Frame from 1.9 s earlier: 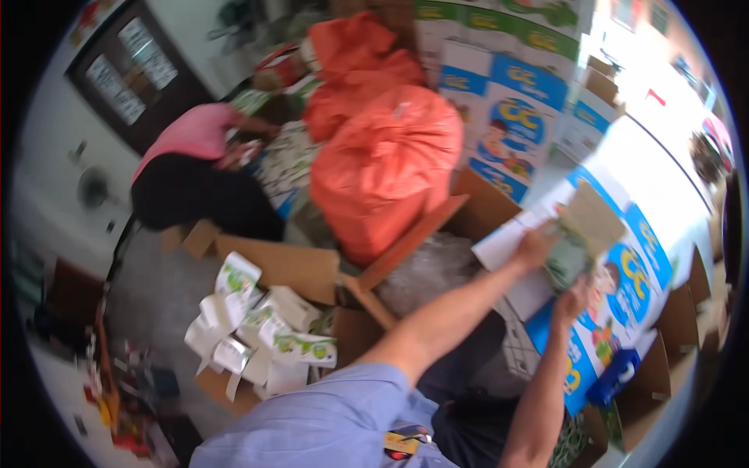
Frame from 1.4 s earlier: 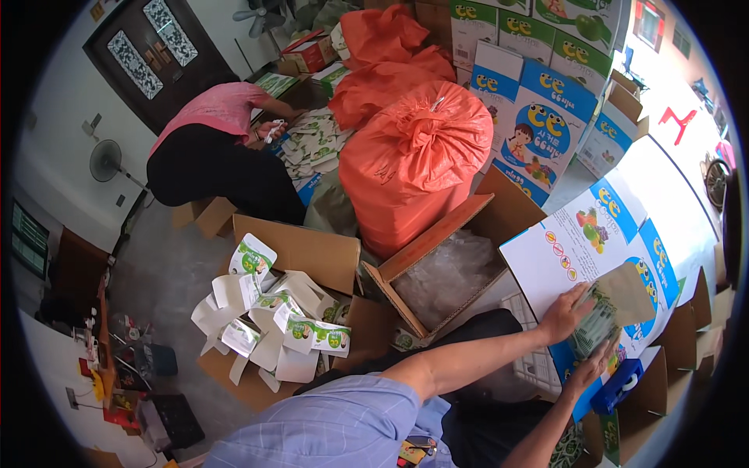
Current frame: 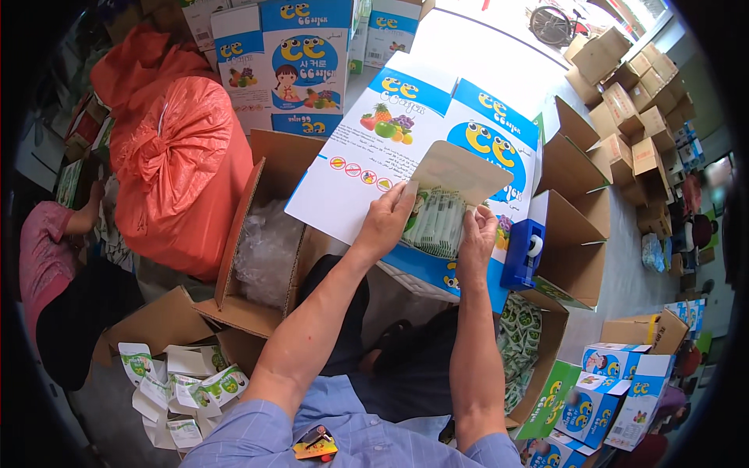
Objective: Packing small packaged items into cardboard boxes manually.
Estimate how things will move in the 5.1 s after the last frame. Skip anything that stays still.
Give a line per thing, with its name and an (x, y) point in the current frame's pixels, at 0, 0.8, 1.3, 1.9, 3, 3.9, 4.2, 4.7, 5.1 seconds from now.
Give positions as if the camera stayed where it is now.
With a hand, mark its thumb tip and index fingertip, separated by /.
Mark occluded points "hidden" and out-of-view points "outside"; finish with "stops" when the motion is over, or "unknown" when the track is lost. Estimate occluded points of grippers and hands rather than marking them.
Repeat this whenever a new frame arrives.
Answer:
left hand: (408, 191)/(413, 187) (395, 197)/(402, 190) (412, 200)/(416, 200) (408, 186)/(411, 182) (407, 240)/(431, 230) (410, 261)/(432, 258) (411, 261)/(433, 250) (421, 250)/(434, 237) (416, 250)/(434, 236)
right hand: (471, 211)/(469, 203) (407, 193)/(413, 214) (421, 197)/(420, 199) (469, 205)/(469, 202) (457, 240)/(442, 219) (442, 277)/(438, 260) (442, 267)/(442, 251) (452, 258)/(449, 245) (454, 260)/(450, 245)

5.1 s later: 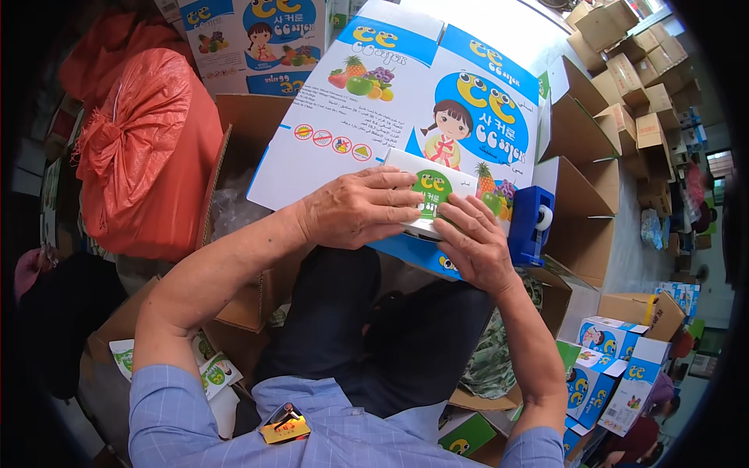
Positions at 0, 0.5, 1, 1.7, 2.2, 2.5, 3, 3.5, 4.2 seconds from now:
small white and green candy box: (429, 193) (428, 197) (427, 200) (426, 198) (433, 182) (434, 182) (436, 178) (436, 182) (436, 186)
left hand: (396, 232)/(417, 216) (395, 240)/(419, 222) (407, 245)/(420, 230) (405, 231)/(421, 223) (422, 217)/(434, 209) stops
right hand: (443, 242)/(437, 227) (451, 246)/(445, 232) (449, 248)/(446, 236) (433, 238)/(432, 229) (525, 259)/(542, 252) (529, 251)/(528, 251) (544, 268)/(536, 272) (532, 274)/(525, 271) (465, 238)/(453, 236)

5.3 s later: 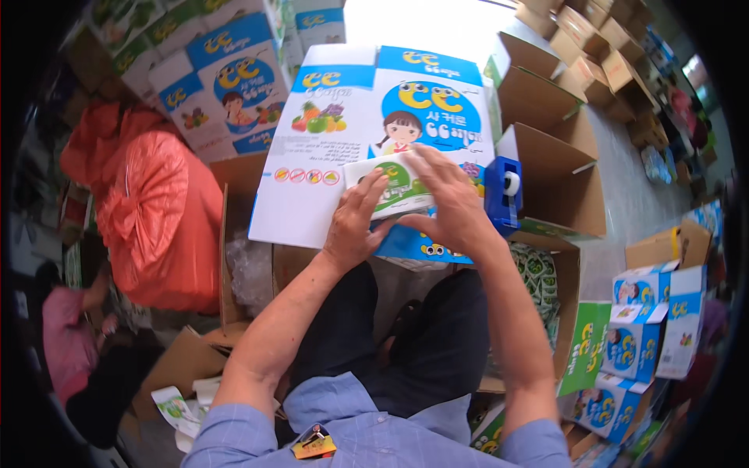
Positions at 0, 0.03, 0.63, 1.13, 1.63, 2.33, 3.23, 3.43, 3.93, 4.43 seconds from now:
small white and green candy box: (391, 187) (388, 189) (445, 200) outside (500, 412) (498, 406) hidden hidden hidden hidden
left hand: (392, 220)/(390, 183) (390, 220)/(386, 180) (335, 254)/(311, 225) (339, 255)/(332, 229) (325, 257)/(322, 234) (326, 255)/(323, 232) (322, 274)/(315, 258) (231, 294)/(215, 278) (191, 378)/(182, 373) (248, 427)/(225, 397)
right hand: (415, 215)/(420, 158) (411, 218)/(406, 155) (445, 255)/(477, 186) outside/(565, 467) (499, 419)/(519, 408) (483, 401)/(507, 394) (498, 409)/(496, 405) (558, 414)/(563, 407) (507, 328)/(510, 318) (498, 293)/(502, 286)

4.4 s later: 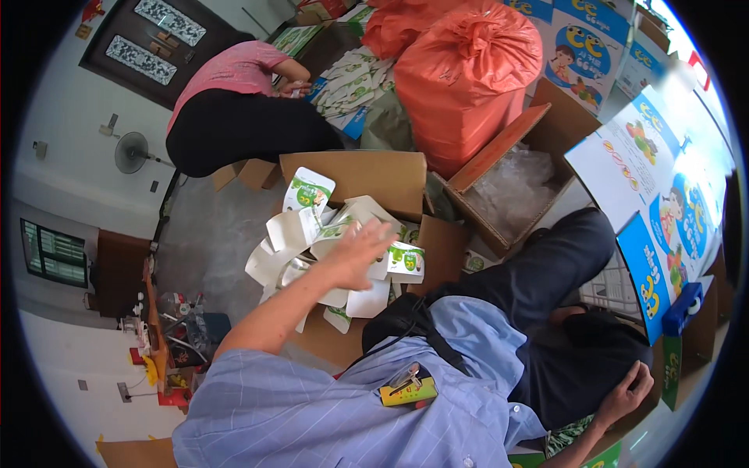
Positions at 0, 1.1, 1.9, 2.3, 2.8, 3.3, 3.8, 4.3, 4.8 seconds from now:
small white and green candy box: (365, 271) (638, 146) (669, 174) stops
stack of green and white sachets: hidden hidden (628, 374) (639, 385) (670, 391) (680, 346) (680, 312) (675, 279) (670, 277)
left hand: (369, 277)/(387, 237) (628, 147)/(624, 157) (671, 263)/(657, 269) (677, 306)/(666, 313) (677, 361)/(659, 370) (682, 311)/(679, 321) (687, 300)/(689, 301) (676, 276)/(678, 275) (674, 262)/(671, 270)
right hand: (639, 366)/(641, 366) (629, 374)/(636, 374) (617, 375)/(632, 355) (632, 393)/(641, 380) (667, 394)/(675, 391) (687, 368)/(690, 367) (679, 343)/(684, 325) (678, 320)/(682, 308) (616, 356)/(628, 344)

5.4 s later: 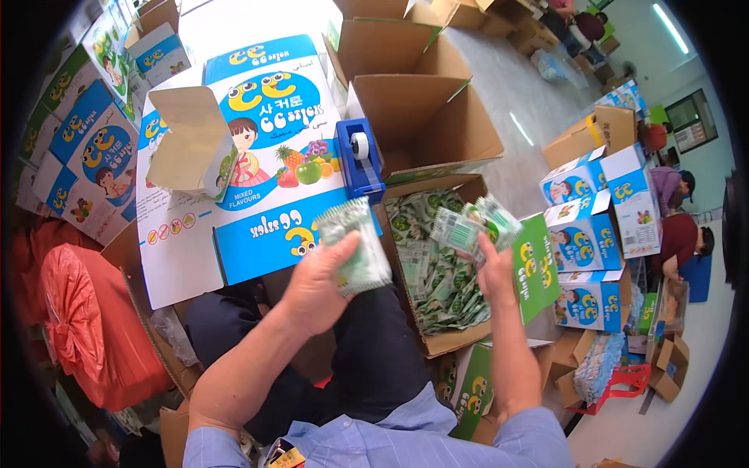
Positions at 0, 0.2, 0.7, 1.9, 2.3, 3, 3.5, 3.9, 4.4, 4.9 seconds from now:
stack of green and white sachets: (355, 246) (395, 268) (298, 222) (296, 198) (298, 200) (309, 219) (265, 216) (262, 215) (283, 217) (303, 235)
handful of green and white sachets: (475, 228) (474, 227) (365, 211) hidden hidden hidden hidden hidden hidden hidden
handful of green and white sachets: hidden hidden hidden hidden hidden hidden hidden (414, 255) (461, 256) (328, 189)
left hand: (349, 235)/(367, 229) (388, 262)/(410, 244) (297, 223)/(306, 190) (306, 236)/(290, 196) (309, 229)/(257, 186) (316, 241)/(275, 190) (281, 238)/(269, 204) (265, 222)/(261, 193) (299, 249)/(295, 204) (318, 264)/(298, 211)
right hand: (481, 235)/(478, 218) (479, 244)/(482, 219) (382, 218)/(359, 195) (317, 200)/(305, 183) (334, 173)/(302, 172) (333, 186)/(299, 184) (363, 248)/(363, 224) (401, 265)/(424, 264) (450, 252)/(453, 245) (328, 193)/(318, 181)

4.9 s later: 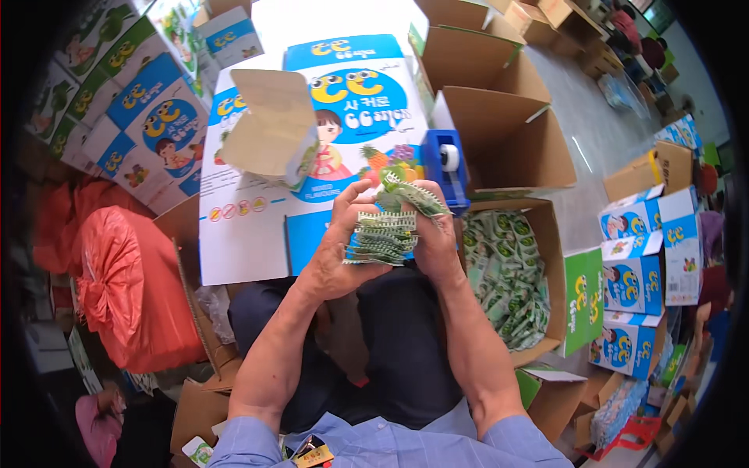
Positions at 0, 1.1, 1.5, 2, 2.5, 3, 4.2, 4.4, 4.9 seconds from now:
stack of green and white sachets: (382, 236) (375, 224) (354, 208) (343, 203) (354, 212) (394, 240) (249, 115) (277, 123) (279, 136)
left hand: (391, 267)/(382, 213) (383, 251)/(345, 183) (379, 240)/(355, 193) (368, 233)/(357, 203) (379, 254)/(367, 211) (405, 281)/(392, 211) (266, 154)/(252, 114) (278, 153)/(273, 130) (295, 165)/(274, 128)
right hand: (415, 199)/(405, 185) (396, 185)/(368, 178) (391, 189)/(377, 176) (469, 305)/(469, 295) (497, 294)/(499, 290) (423, 210)/(414, 200) (314, 167)/(297, 152) (309, 166)/(299, 164) (309, 176)/(292, 170)

